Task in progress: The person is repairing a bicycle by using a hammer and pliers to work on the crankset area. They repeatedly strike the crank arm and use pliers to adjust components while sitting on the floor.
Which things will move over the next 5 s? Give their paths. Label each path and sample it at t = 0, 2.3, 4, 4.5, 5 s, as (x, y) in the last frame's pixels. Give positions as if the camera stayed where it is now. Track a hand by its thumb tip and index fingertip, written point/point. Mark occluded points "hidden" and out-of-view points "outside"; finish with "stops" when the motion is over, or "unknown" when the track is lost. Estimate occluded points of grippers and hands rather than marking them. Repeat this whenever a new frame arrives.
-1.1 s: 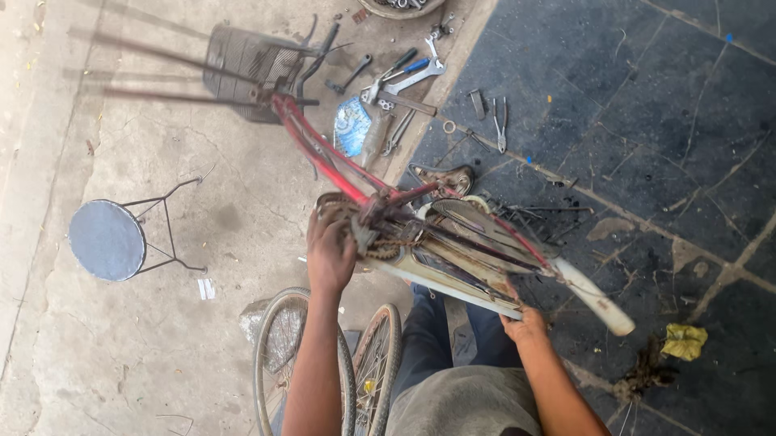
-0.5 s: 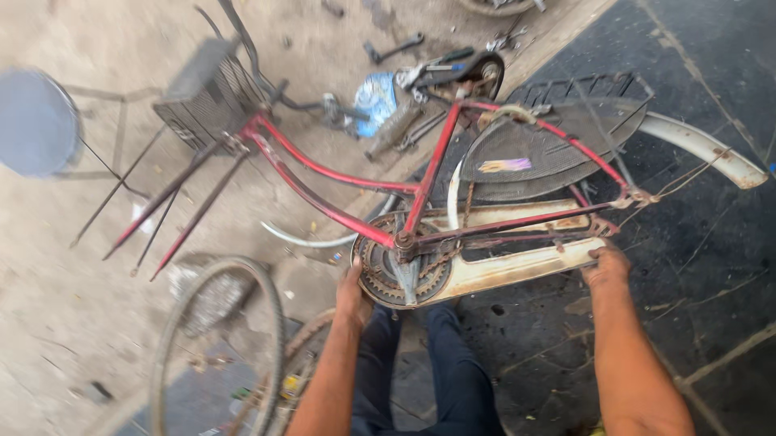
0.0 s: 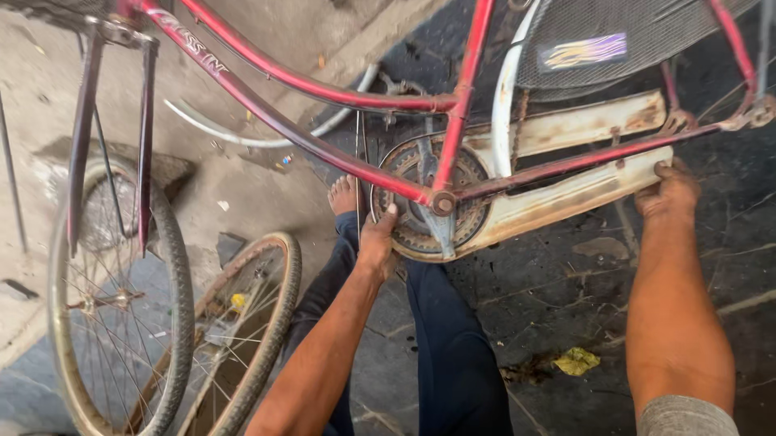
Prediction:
red bicycle frame: (458, 107) (492, 107) hidden hidden (438, 120)
hammer with wooden handle: hidden hidden (581, 262) (586, 258) (604, 259)
left hand: (390, 206)/(396, 198) (355, 280)/(344, 239) unknown
right hand: (660, 158)/(662, 140) (400, 25)/(417, 21) (555, 276)/(548, 279) (566, 270)/(560, 275) (586, 264)/(575, 268)

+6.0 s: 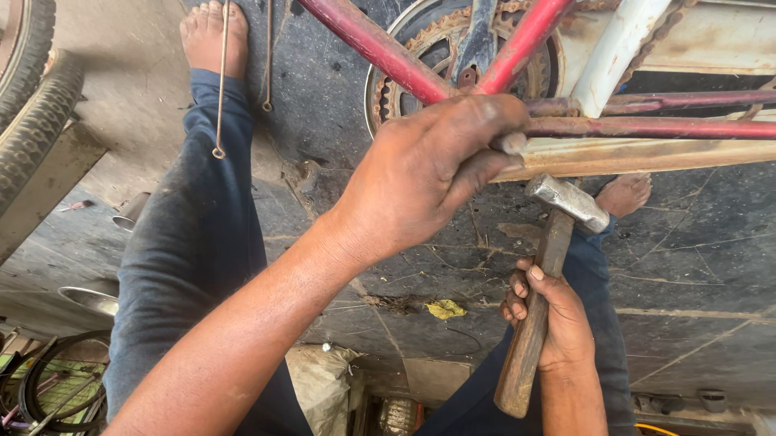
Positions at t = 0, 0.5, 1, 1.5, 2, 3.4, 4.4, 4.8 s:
hammer with wooden handle: (543, 281) (544, 275) (554, 278) (547, 274) (546, 271) (710, 295) (690, 269) (692, 226)
steel punch: (510, 143) (489, 114) (491, 109) (488, 135) (535, 134) (478, 112) (520, 146) (516, 146)
left hand: (509, 158)/(518, 110) (505, 138)/(513, 96) (499, 126)/(527, 83) (491, 153)/(522, 109) (521, 142)/(567, 105) (513, 136)/(484, 86) (510, 157)/(508, 120) (507, 166)/(504, 137)
right hand: (537, 271)/(521, 265) (542, 270)/(526, 264) (551, 274)/(533, 266) (536, 274)/(525, 265) (542, 269)/(529, 261) (683, 328)/(700, 298) (662, 302)/(709, 273) (687, 298)/(747, 254)

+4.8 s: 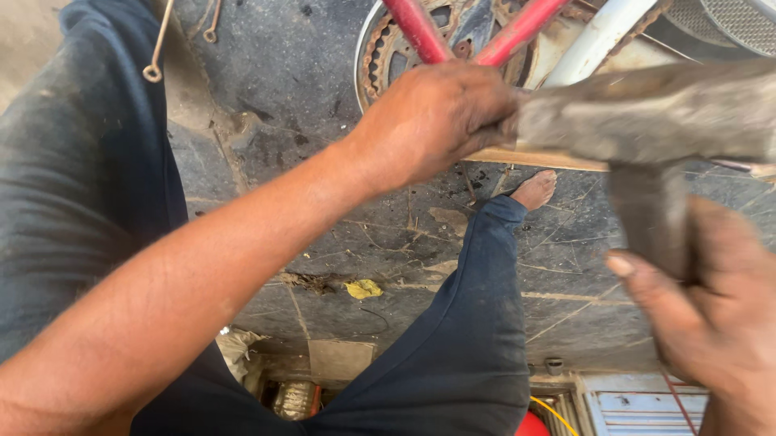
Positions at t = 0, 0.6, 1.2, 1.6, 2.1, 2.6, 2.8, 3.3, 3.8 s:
hammer with wooden handle: (652, 200) (754, 215) (590, 173) (729, 240) (490, 273) (418, 194) (428, 186) (456, 187) (456, 187)
steel punch: (509, 127) (509, 111) (502, 88) (497, 72) (504, 99) (502, 109) (479, 135) (479, 136) (415, 189)
left hand: (498, 145)/(499, 118) (501, 134)/(496, 108) (494, 122)/(491, 97) (501, 88)/(495, 60) (498, 116)/(497, 90) (492, 130)/(503, 94) (486, 132)/(500, 95) (485, 136)/(494, 103) (413, 201)/(416, 177)
right hand: (622, 266)/(664, 232) (650, 237)/(675, 212) (605, 223)/(648, 187) (706, 264)/(705, 249) (484, 281)/(481, 270) (426, 219)/(439, 206) (459, 218)/(474, 195) (409, 256)/(423, 234) (518, 186)/(527, 179)

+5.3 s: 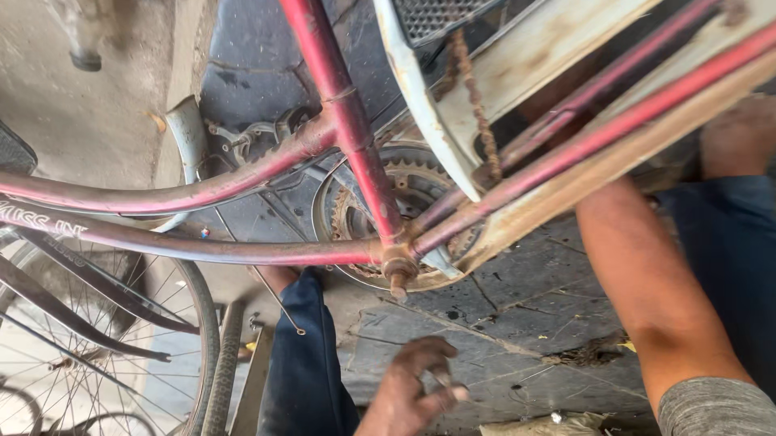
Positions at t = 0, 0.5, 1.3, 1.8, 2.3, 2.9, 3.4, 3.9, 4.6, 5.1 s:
steel punch: (444, 380) (401, 340) (345, 335) (348, 346) (340, 368) (353, 359) hidden hidden (364, 253) (365, 249)
steel pliers: hidden hidden (486, 388) (387, 371) (389, 389) (381, 384) (363, 324) (343, 308) (331, 303) (332, 299)
left hand: (462, 392)/(444, 375) (420, 345)/(425, 326) (322, 351)/(333, 315) (329, 354)/(339, 334) (341, 377)/(330, 352) (364, 379)/(336, 325) (366, 397)/(335, 317) (337, 369)/(315, 314) (337, 363)/(316, 307) (337, 361)/(317, 305)
right hand: (511, 106)/(525, 77) (575, 149)/(589, 132) outside/(470, 413) (395, 405)/(387, 387) (380, 402)/(365, 378) (373, 375)/(368, 367) (337, 323)/(347, 326) (393, 277)/(392, 255) (369, 262)/(373, 258) (371, 267)/(372, 253)

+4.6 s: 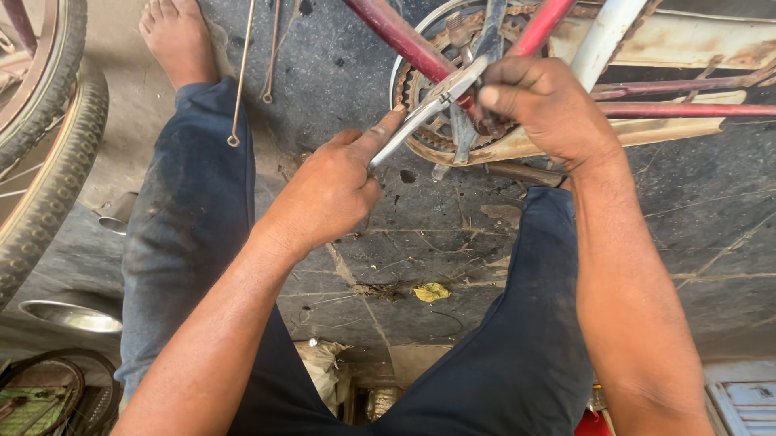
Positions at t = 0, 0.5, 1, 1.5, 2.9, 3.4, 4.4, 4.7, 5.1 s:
hammer with wooden handle: (515, 172) (515, 172) (515, 172) (515, 172) (764, 271) (734, 206) (661, 215) (557, 183) (549, 184)
steel punch: (481, 85) (484, 81) (493, 44) (512, 64) (525, 133) (470, 109) (487, 144) (477, 131) hidden
steel pliers: (430, 107) (433, 103) (443, 101) (449, 107) (453, 123) (423, 118) (428, 149) (428, 141) (424, 150)
left hand: (367, 179)/(393, 102) (367, 177)/(395, 101) (383, 176)/(373, 98) (385, 168)/(392, 95) (387, 105)/(402, 64) (381, 150)/(386, 98) (362, 148)/(373, 114) (363, 153)/(375, 113) (369, 151)/(375, 114)
right hand: (483, 96)/(479, 96) (472, 103)/(482, 91) (486, 98)/(480, 78) (490, 101)/(491, 81) (663, 272)/(677, 261) (679, 246)/(677, 234) (608, 258)/(630, 245) (549, 232)/(580, 201) (564, 211)/(603, 190)

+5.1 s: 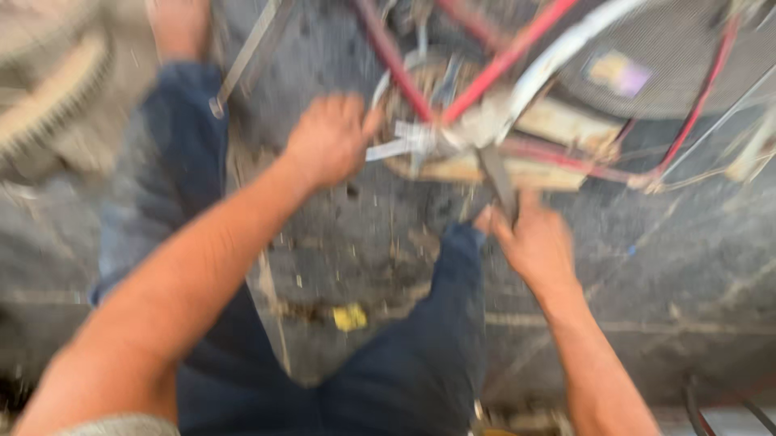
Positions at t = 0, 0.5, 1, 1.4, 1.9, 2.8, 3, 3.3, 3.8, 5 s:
hammer with wooden handle: (497, 179) (495, 170) (509, 157) (494, 175) (561, 225) (531, 244) (596, 229) (558, 236) (539, 252) (537, 204)
steel punch: hidden hidden hidden hidden (450, 99) (476, 111) (423, 99) (474, 115) (481, 111) (487, 132)
steel pliers: (406, 142) (417, 135) (421, 120) (412, 146) (413, 121) (433, 114) (395, 100) (434, 119) (440, 115) (449, 130)
left hand: (361, 134)/(374, 104) (371, 134)/(383, 102) (371, 135)/(378, 107) (371, 154)/(377, 131) (383, 158)/(369, 120) (386, 124)/(393, 86) (357, 108)/(365, 71) (391, 141)/(386, 100) (400, 139)/(400, 96) (393, 125)/(416, 90)
right hand: (506, 201)/(532, 189) (498, 195)/(527, 175) (512, 191)/(542, 166) (504, 201)/(528, 186) (541, 233)/(533, 232) (517, 251)/(517, 247) (562, 243)/(564, 234) (537, 243)/(535, 235) (524, 255)/(520, 252) (518, 217)/(528, 210)

